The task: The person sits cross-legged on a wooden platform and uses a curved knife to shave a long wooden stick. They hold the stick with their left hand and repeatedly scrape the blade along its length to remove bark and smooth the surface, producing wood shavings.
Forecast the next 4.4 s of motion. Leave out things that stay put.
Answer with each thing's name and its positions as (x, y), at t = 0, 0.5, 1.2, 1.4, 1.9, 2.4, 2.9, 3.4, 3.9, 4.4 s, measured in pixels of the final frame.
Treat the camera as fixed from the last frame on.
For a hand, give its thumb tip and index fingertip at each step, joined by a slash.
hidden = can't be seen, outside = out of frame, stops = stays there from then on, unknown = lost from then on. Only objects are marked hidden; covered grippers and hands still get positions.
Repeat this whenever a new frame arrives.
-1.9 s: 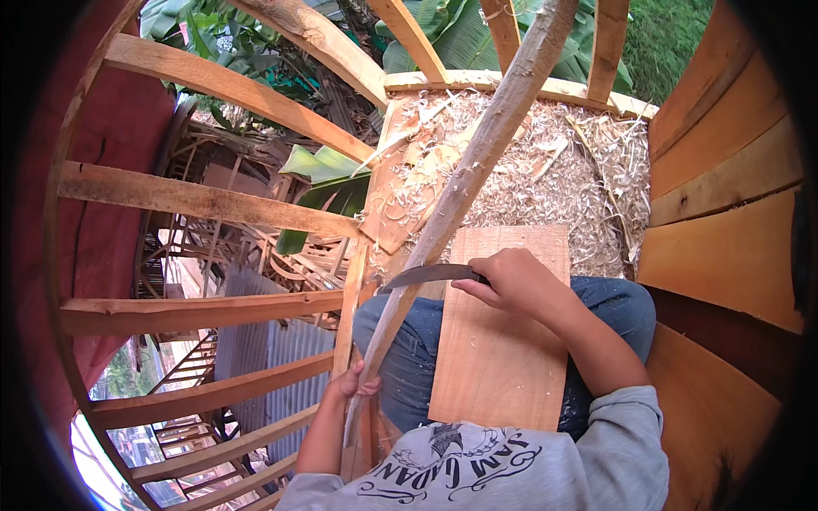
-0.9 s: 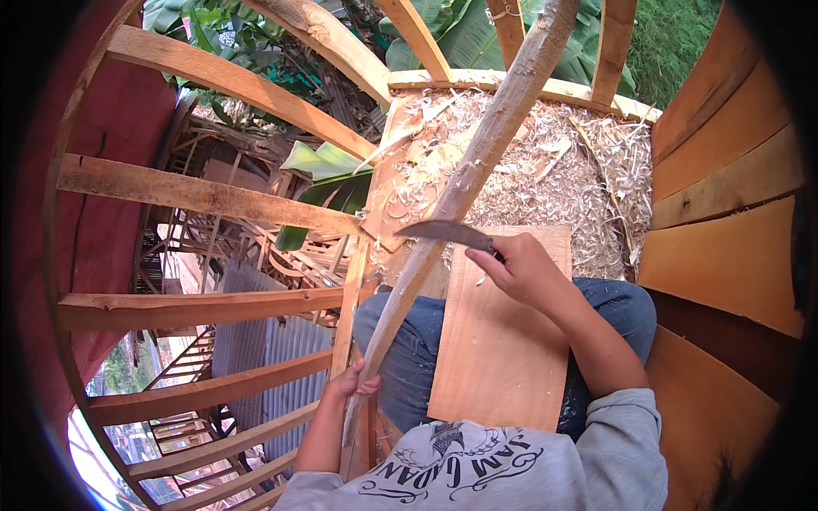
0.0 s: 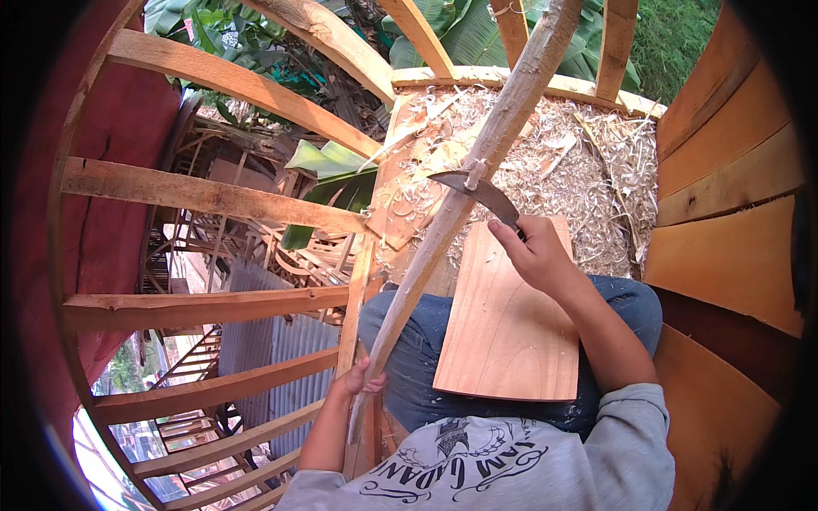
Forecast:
long wooden stick: (458, 204) (401, 210) (375, 227) (403, 235) (391, 271) (374, 318) (495, 239) (520, 236) (528, 247) (539, 239)
curved knife: (486, 194) (585, 162) (562, 177) (567, 169) (589, 225) (589, 254) (589, 236) (529, 221) (506, 244) (538, 216)
flat rectangular wooden board: (510, 307) (510, 307) (514, 280) (508, 286) (504, 354) (505, 363) (518, 334) stops
left hand: (364, 358)/(371, 383) (359, 371)/(361, 384) (401, 354)/(399, 364) (404, 359)/(402, 370) (399, 370)/(397, 381) (395, 371)/(388, 382) (408, 404)/(401, 405) (399, 396)/(402, 408) (406, 388)/(400, 395) (406, 386)/(397, 389)
right hand: (489, 224)/(504, 246) (559, 188)/(560, 204) (551, 210)/(569, 213) (548, 205)/(566, 211) (560, 271)/(579, 280) (566, 289)/(580, 295) (552, 280)/(565, 299) (545, 256)/(544, 268) (522, 275)/(526, 293) (547, 257)/(547, 284)

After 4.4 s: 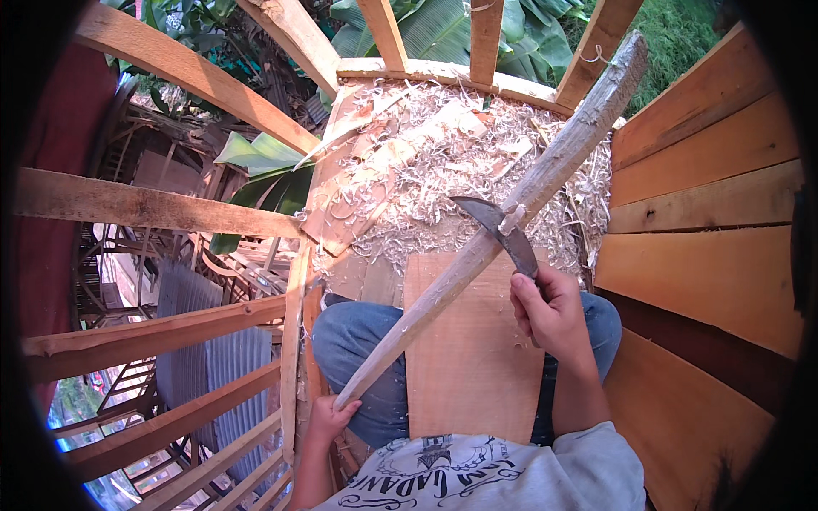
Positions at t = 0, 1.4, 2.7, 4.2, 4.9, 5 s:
long wooden stick: (486, 245) (450, 223) (448, 217) (450, 222) (460, 231) (467, 234)
curved knife: (506, 233) (441, 311) (460, 279) (477, 258) (546, 226) (566, 224)
right hand: (515, 276)/(515, 303) (473, 341)/(486, 343) (482, 329)/(488, 320) (499, 306)/(504, 315) (527, 273)/(529, 279) (536, 268)/(535, 274)

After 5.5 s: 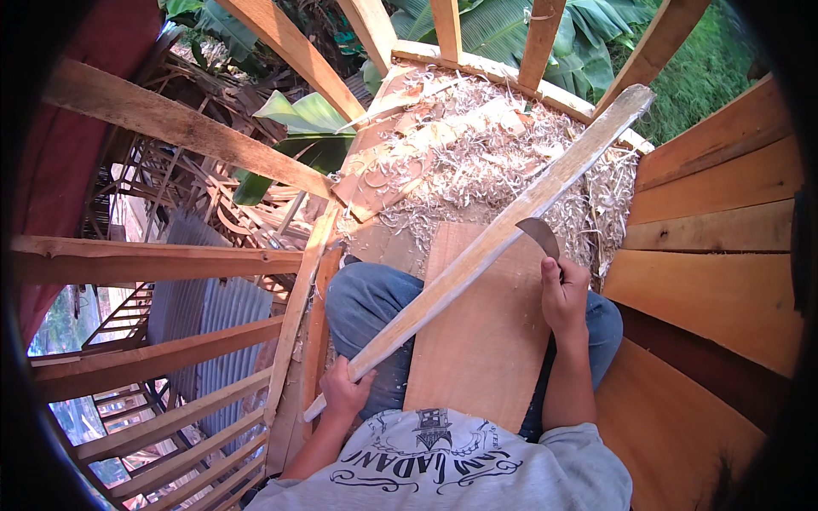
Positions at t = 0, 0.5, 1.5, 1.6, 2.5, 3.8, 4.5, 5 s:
long wooden stick: (479, 254) (464, 207) (477, 221) (477, 220) (476, 214) (494, 225) (480, 240) (486, 225)
curved knife: (544, 239) (466, 289) (504, 246) (510, 243) (605, 219) (540, 237) (517, 242) (464, 281)
right hand: (539, 260)/(541, 272) (474, 307)/(509, 314) (509, 267)/(536, 286) (514, 265)/(540, 284) (589, 240)/(596, 272) (539, 259)/(560, 285) (526, 257)/(548, 279) (479, 296)/(509, 308)

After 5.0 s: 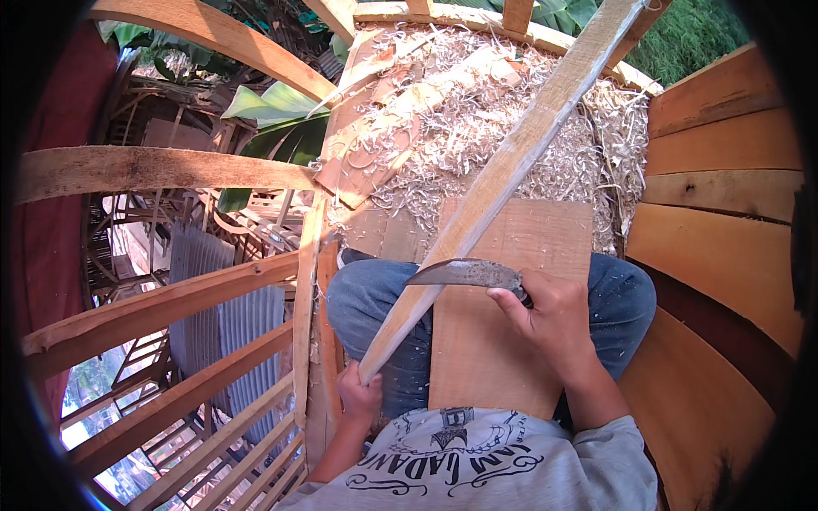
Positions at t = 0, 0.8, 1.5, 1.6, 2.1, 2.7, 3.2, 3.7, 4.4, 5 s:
long wooden stick: (492, 192) (506, 194) (497, 184) (497, 180) (514, 177) (499, 179) (490, 190) (499, 189) (478, 194) (480, 184)
curved knife: (478, 273) (623, 128) (505, 232) (505, 228) (611, 168) (590, 191) (509, 231) (629, 139) (531, 162) (491, 227)
right hand: (498, 290)/(534, 298) (615, 167)/(626, 204) (516, 250)/(563, 255) (517, 246)/(564, 250) (603, 197)/(627, 224) (594, 215)/(606, 231) (520, 253)/(556, 266) (612, 169)/(621, 203) (545, 181)/(579, 200) (503, 240)/(549, 251)

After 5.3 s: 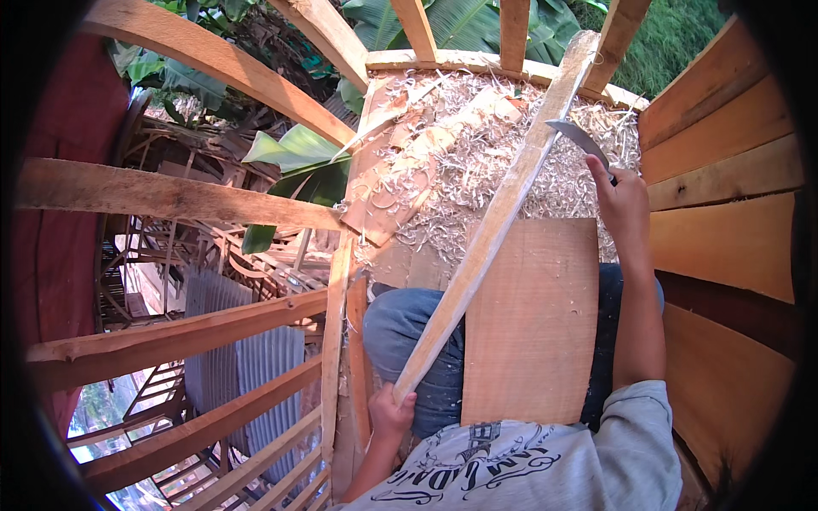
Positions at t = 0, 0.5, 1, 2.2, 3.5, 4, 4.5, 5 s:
long wooden stick: (500, 217) (493, 223) (498, 211) (498, 205) (469, 193) (472, 203) (471, 193) (468, 200)
curved knife: (587, 143) (513, 238) (590, 164) (599, 137) (558, 166) (518, 198) (491, 241) (559, 152)
left hand: (416, 393)/(401, 394) (421, 393)/(402, 396) (422, 391)/(403, 396) (412, 389)/(401, 393) (398, 389)/(393, 396) (399, 389)/(394, 399) (393, 390)/(392, 401) (392, 391)/(391, 404)
right hand: (585, 164)/(610, 195) (522, 252)/(557, 259) (588, 187)/(611, 218) (606, 150)/(626, 179) (562, 189)/(587, 212) (527, 214)/(559, 225) (511, 248)/(543, 250) (569, 170)/(585, 196)

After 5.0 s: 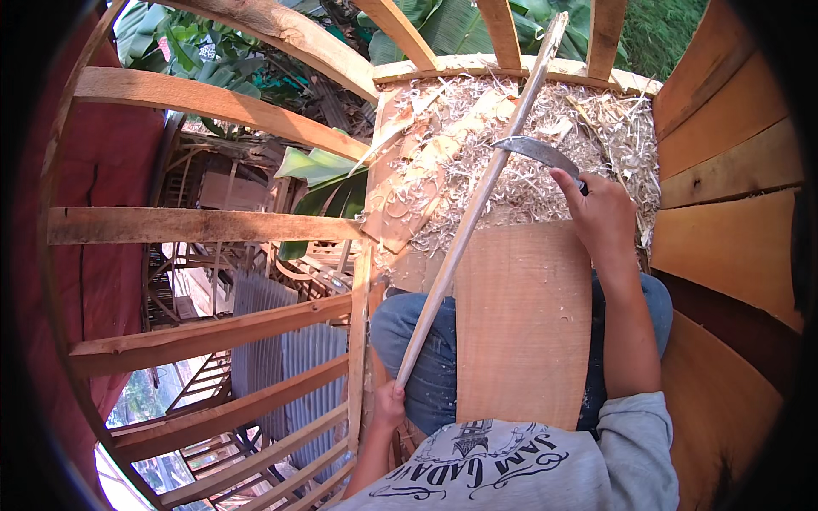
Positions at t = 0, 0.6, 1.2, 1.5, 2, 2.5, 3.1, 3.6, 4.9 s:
long wooden stick: (478, 204) (487, 197) (487, 207) (483, 189) (493, 205) (496, 196) (490, 193) (489, 196) (494, 188)
curved knife: (546, 155) (536, 183) (533, 173) (511, 207) (485, 230) (560, 159) (469, 250) (498, 205) (489, 239)
right hand: (554, 174)/(582, 198) (546, 204)/(570, 224) (538, 200)/(568, 217) (520, 233)/(552, 243) (498, 248)/(536, 249) (574, 179)/(596, 201) (483, 269)/(517, 264) (510, 222)/(547, 224) (517, 238)/(547, 241)

